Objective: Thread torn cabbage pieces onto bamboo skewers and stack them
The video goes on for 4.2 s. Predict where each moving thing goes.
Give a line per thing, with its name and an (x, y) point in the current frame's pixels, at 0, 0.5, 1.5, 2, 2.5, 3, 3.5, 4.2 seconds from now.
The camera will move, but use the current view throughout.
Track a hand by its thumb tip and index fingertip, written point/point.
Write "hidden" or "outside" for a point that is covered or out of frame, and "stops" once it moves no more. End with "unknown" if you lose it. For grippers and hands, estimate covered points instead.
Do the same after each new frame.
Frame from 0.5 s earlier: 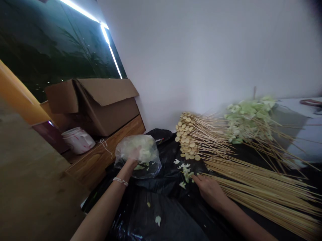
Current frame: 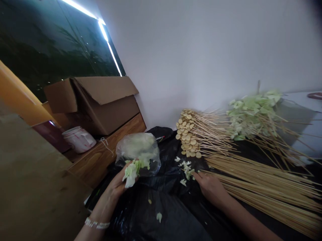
bamboo skewer with cabbage bits: (194, 173) (207, 159) (205, 159) (204, 161) (207, 163) (206, 162) hidden hidden
handful of torn cabbage: (134, 171) (169, 186) (180, 167) stops
large pale cabbage piece: hidden hidden (186, 155) (188, 156) (185, 157) (185, 157) (191, 159) (193, 164)
left hand: (133, 161)/(138, 158) (164, 173)/(170, 175) (178, 154)/(180, 154) (182, 157)/(185, 157) (182, 163)/(183, 155) (181, 162)/(182, 157) (184, 159)/(183, 153) (192, 164)/(190, 161)
right hand: (203, 181)/(193, 176) (213, 167)/(205, 159) (214, 169)/(204, 160) (214, 172)/(203, 162) (213, 170)/(206, 166) (210, 167)/(204, 162) (198, 169)/(198, 156) (194, 174)/(193, 162)

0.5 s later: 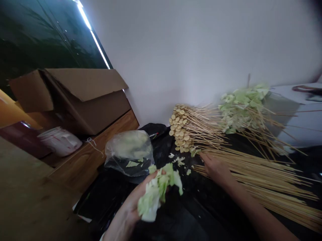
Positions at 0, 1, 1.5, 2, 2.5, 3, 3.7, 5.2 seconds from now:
handful of torn cabbage: (159, 190) (170, 168) stops
large pale cabbage piece: hidden (179, 152) (181, 152) (178, 154) (178, 154) (184, 156) (186, 161) (186, 160)
left hand: (157, 172)/(163, 173) (171, 151)/(173, 151) (176, 154)/(178, 154) (175, 160)/(176, 151) (175, 158)/(175, 153) (177, 156)/(176, 150) (185, 161)/(183, 158) (188, 166)/(185, 161)
right hand: (206, 162)/(198, 154) (207, 163)/(197, 155) (206, 166)/(195, 158) (206, 164)/(199, 161) (203, 162)/(197, 157) (191, 166)/(191, 152) (188, 171)/(186, 158) (190, 168)/(187, 158)

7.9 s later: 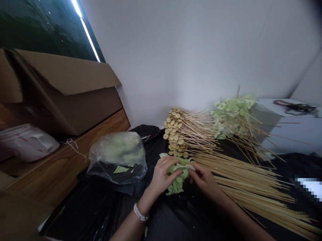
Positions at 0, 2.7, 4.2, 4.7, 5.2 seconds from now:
bamboo skewer with cabbage bits: hidden hidden (198, 167) (193, 160) (186, 167)
left hand: (180, 171)/(180, 164) (169, 160)/(170, 159) (164, 155)/(164, 158) stops

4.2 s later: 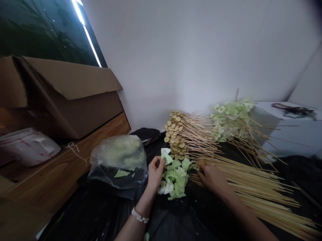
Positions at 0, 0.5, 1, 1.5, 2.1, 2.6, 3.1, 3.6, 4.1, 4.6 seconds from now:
bamboo skewer with cabbage bits: (200, 171) (195, 163) (187, 171) (187, 170) (187, 170) (196, 164) (193, 166) (188, 161) (193, 160) (189, 163)
small pale cabbage piece: (166, 156) (165, 156) (168, 156) (171, 157) (176, 160) (186, 158) (185, 164) hidden hidden hidden
green cabbage piece: hidden hidden hidden hidden hidden hidden (177, 167) (179, 164) (179, 157) (178, 162)
left hand: (166, 159)/(165, 161) (165, 159)/(164, 159) (165, 160)/(165, 160) (167, 162)/(168, 161) (171, 164)/(172, 163) (169, 162)/(171, 161) (171, 164)/(178, 171) (172, 165)/(178, 172) (169, 160)/(171, 160) (173, 164)/(172, 163)
right hand: (200, 171)/(201, 172) (196, 165)/(196, 169) (188, 172)/(185, 173) (188, 172)/(185, 173) (190, 172)/(185, 170) (203, 165)/(197, 162) (196, 166)/(193, 167) (190, 164)/(188, 165) (199, 162)/(192, 160) (194, 166)/(188, 163)

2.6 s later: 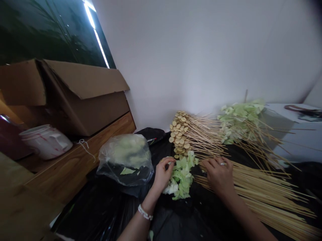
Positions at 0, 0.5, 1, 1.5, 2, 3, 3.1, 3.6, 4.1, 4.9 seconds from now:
bamboo skewer with cabbage bits: (201, 165) (198, 167) (193, 162) (198, 161) (194, 164) (193, 167) (192, 167) (191, 167) stops
green cabbage piece: hidden (182, 167) (184, 164) (184, 157) (183, 162) (181, 162) (181, 162) (179, 161) (177, 160) (177, 161)
left hand: (173, 162)/(176, 161) (176, 164)/(182, 171) (177, 165)/(182, 172) (174, 160)/(176, 160) (178, 164)/(177, 163) (176, 162)/(175, 164) (177, 163)/(175, 165) (178, 165)/(177, 158) (172, 160)/(175, 159) (177, 164)/(178, 162)
right hand: (209, 166)/(202, 163) (202, 167)/(198, 168) (195, 165)/(193, 166) (204, 163)/(197, 161) (199, 167)/(193, 164) (196, 169)/(193, 168) (196, 170)/(192, 169) (195, 172)/(190, 167) (194, 173)/(188, 168) (194, 174)/(188, 173)

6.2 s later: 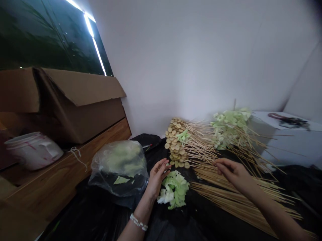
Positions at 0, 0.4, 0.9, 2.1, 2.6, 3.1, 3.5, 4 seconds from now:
bamboo skewer with cabbage bits: (205, 155) (252, 113) (248, 121) hidden hidden hidden hidden hidden
green cabbage piece: (184, 137) (241, 97) (240, 112) (238, 113) hidden hidden hidden hidden
ruffled green cabbage leaf: hidden hidden hidden (177, 180) (176, 182) (177, 167) stops
left hand: (165, 164)/(166, 159) (165, 164)/(166, 161) (165, 164)/(167, 163) (165, 164)/(167, 164) (173, 187)/(176, 175) (171, 172)/(171, 172) stops
right hand: (216, 164)/(212, 165) (260, 124)/(256, 119) (252, 121)/(251, 123) (211, 177)/(208, 179) (202, 180)/(195, 176) (200, 182)/(192, 174) (200, 183)/(190, 174) (200, 184)/(189, 175)

